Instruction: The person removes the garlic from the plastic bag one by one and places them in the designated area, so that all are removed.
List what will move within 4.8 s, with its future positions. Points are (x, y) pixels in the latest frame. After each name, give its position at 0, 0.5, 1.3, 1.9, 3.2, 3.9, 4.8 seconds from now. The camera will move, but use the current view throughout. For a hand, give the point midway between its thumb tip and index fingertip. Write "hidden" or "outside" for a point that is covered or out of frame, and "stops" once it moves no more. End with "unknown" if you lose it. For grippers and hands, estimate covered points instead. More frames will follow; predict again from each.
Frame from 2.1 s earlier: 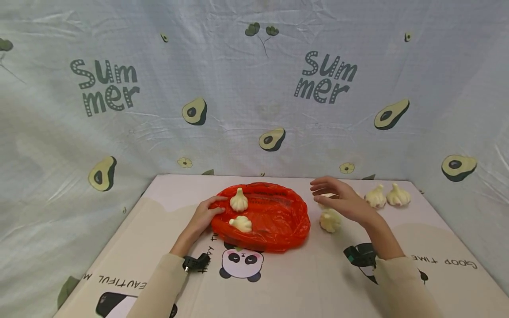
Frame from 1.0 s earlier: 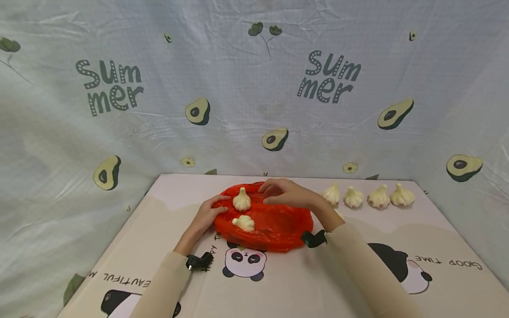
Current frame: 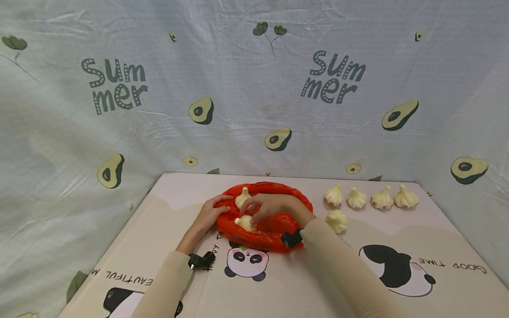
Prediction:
white garlic bulb: (247, 223) (246, 223) (247, 221) (254, 213) (275, 203) (293, 203) (316, 203)
right hand: (242, 221) (240, 224) (241, 221) (246, 214) (268, 204) (286, 203) (311, 203)

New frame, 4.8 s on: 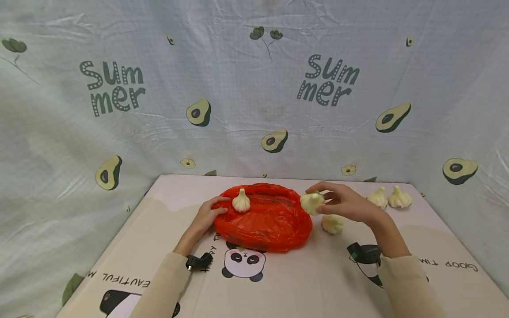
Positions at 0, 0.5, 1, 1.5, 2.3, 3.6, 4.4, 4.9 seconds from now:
white garlic bulb: (312, 203) (330, 201) (341, 203) (347, 204) (353, 205) (363, 210) (361, 215) (360, 218)
right hand: (307, 203) (326, 200) (338, 201) (343, 202) (349, 202) (360, 207) (358, 212) (356, 216)

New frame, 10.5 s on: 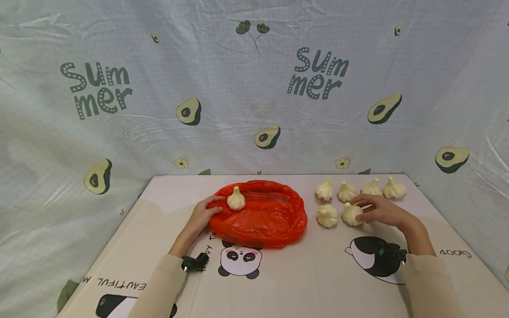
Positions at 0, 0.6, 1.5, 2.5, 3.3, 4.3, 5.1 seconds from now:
right hand: (348, 211) (351, 203) (351, 187) (341, 183) (336, 183) (307, 179) (268, 179)

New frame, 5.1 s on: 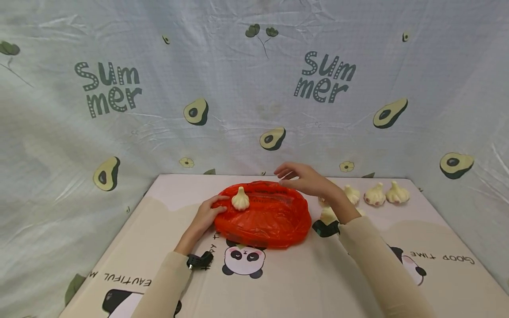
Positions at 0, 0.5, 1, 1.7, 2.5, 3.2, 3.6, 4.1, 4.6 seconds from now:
right hand: (273, 180) (257, 184) (246, 193) (242, 198) (238, 201) (238, 202) (238, 205) stops

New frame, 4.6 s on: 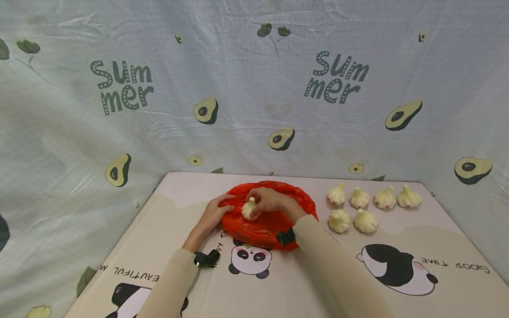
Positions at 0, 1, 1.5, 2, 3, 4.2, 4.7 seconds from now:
white garlic bulb: (251, 209) (264, 197) (271, 196) (279, 197) (301, 204) (327, 211) (335, 210)
right hand: (245, 208) (259, 197) (265, 196) (273, 198) (295, 205) (321, 211) (329, 209)

